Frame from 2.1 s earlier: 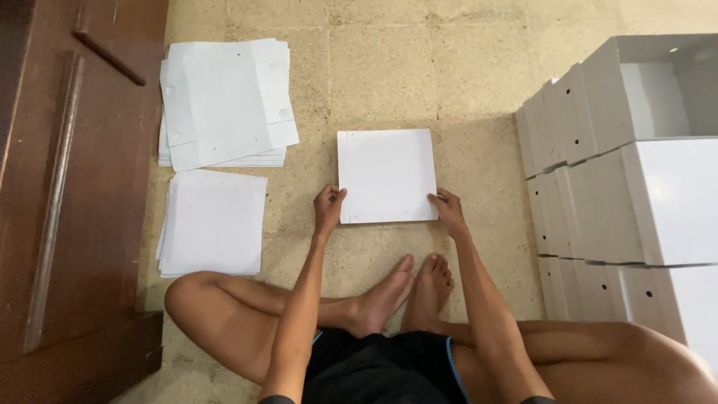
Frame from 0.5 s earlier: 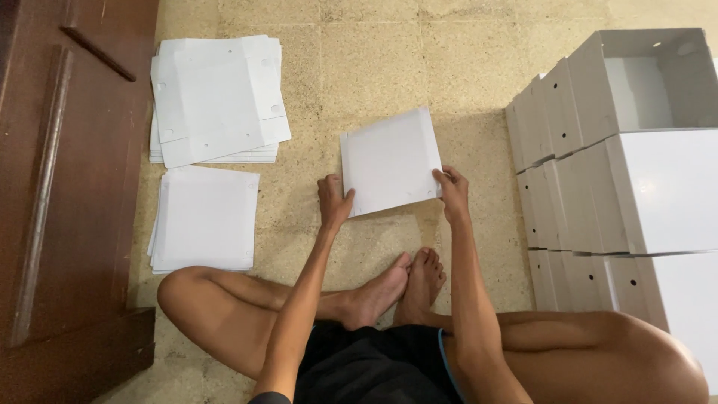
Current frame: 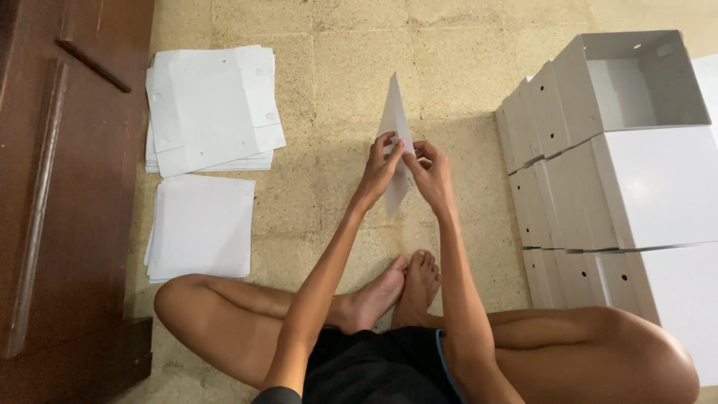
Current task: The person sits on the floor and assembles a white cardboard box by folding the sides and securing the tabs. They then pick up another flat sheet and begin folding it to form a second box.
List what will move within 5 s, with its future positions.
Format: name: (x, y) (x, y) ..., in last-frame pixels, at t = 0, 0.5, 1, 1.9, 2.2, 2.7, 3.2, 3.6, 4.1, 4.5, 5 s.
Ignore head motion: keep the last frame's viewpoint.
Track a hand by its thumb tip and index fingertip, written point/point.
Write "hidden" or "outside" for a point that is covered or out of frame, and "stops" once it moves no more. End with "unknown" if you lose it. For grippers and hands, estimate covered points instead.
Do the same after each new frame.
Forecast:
white and grey cardboard lid blank: (395, 135) (384, 153) (369, 170) (367, 200) stops
left hand: (407, 139)/(394, 132) (354, 154)/(353, 143) (328, 171)/(322, 157) (332, 218)/(323, 202) (328, 221)/(324, 195) (336, 205)/(329, 196) (334, 206)/(329, 185) (336, 206)/(333, 181) (335, 205)/(333, 180) (343, 199)/(334, 179) (351, 203)/(335, 179)
right hand: (403, 152)/(404, 149) (356, 185)/(353, 174) (417, 182)/(431, 172) (408, 208)/(408, 196) (403, 209)/(404, 196) (397, 205)/(399, 196) (401, 206)/(399, 193) (400, 205)/(398, 186) (398, 204)/(390, 180) (395, 205)/(389, 179) (381, 206)/(389, 181)

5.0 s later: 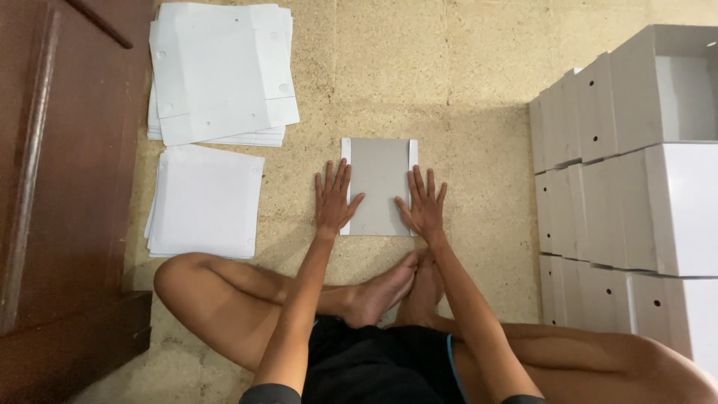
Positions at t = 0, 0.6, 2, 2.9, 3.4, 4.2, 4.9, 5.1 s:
left hand: (365, 193)/(350, 166) (367, 195)/(349, 166) (367, 186)/(350, 160) (342, 230)/(346, 226) (332, 236)/(336, 228) (331, 219)/(336, 210) (338, 227)/(329, 188) (341, 228)/(337, 191)
right hand: (397, 198)/(408, 171) (393, 199)/(408, 172) (391, 186)/(405, 162) (401, 209)/(404, 205) (416, 245)/(405, 218) (423, 223)/(419, 220) (416, 229)/(424, 193) (415, 225)/(416, 193)

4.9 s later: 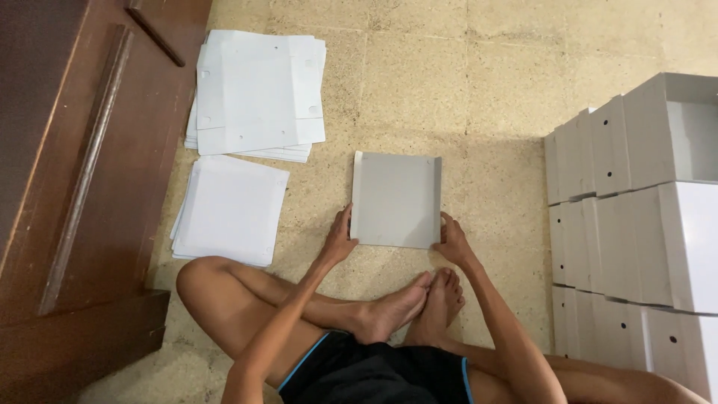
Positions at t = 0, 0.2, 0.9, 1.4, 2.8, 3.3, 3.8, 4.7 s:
left hand: (356, 241)/(350, 202) (358, 242)/(357, 207) (365, 215)/(364, 207) (359, 212)/(364, 168) (361, 212)/(367, 184) (356, 223)/(362, 190) (357, 223)/(362, 199) (351, 225)/(361, 211)
right hand: (430, 249)/(440, 215) (429, 246)/(433, 214) (429, 224)/(427, 214) (427, 224)/(423, 180) (428, 223)/(425, 185) (428, 220)/(426, 197) (430, 219)/(424, 206) (430, 230)/(424, 210)

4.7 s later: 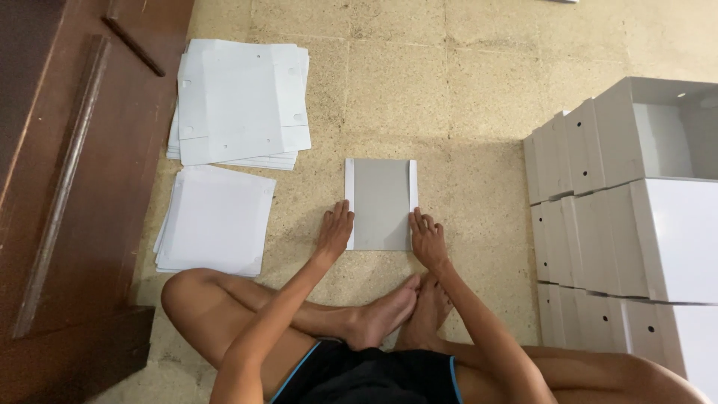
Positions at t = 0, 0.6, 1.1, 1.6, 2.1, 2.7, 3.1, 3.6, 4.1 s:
white and grey cardboard lid blank: (381, 204) (381, 204) (381, 204) (382, 205) (382, 205) (362, 227) (364, 218) (353, 211) (352, 210)
left hand: (340, 233)/(349, 218) (350, 235)/(354, 222) (349, 243)/(354, 226) (353, 242)/(359, 227) (352, 253)/(355, 233) (352, 242)/(349, 223) (350, 252)/(354, 251) (372, 260)/(370, 256) (365, 264)/(360, 263)
right hand: (418, 234)/(411, 214) (416, 235)/(413, 224) (413, 240)/(413, 224) (415, 238)/(415, 226) (417, 236)/(414, 229) (393, 248)/(392, 246) (411, 257)/(405, 248) (380, 263)/(376, 259) (371, 267)/(368, 262)

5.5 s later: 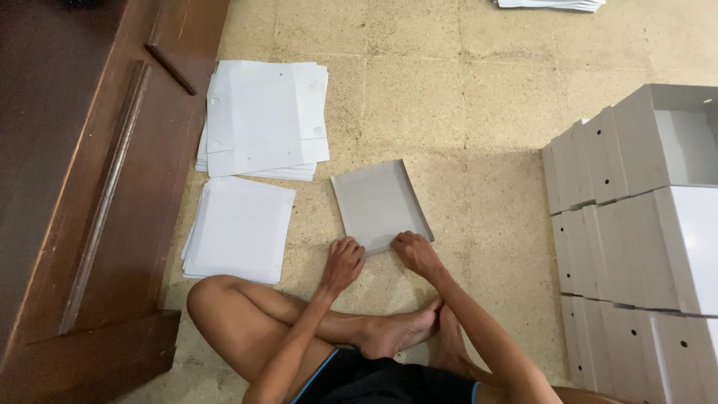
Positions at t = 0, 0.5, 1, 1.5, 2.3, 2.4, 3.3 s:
left hand: (363, 257)/(363, 253) (368, 244)/(369, 241) (370, 247)/(378, 242) (386, 253)/(390, 237) (391, 267)/(389, 237) (391, 267)/(388, 239) (372, 261)/(380, 250)
right hand: (396, 248)/(393, 247) (393, 238)/(397, 230) (411, 235)/(410, 228) (399, 241)/(401, 235) (387, 261)/(396, 245) (386, 261)/(396, 238) (398, 241)/(398, 232)

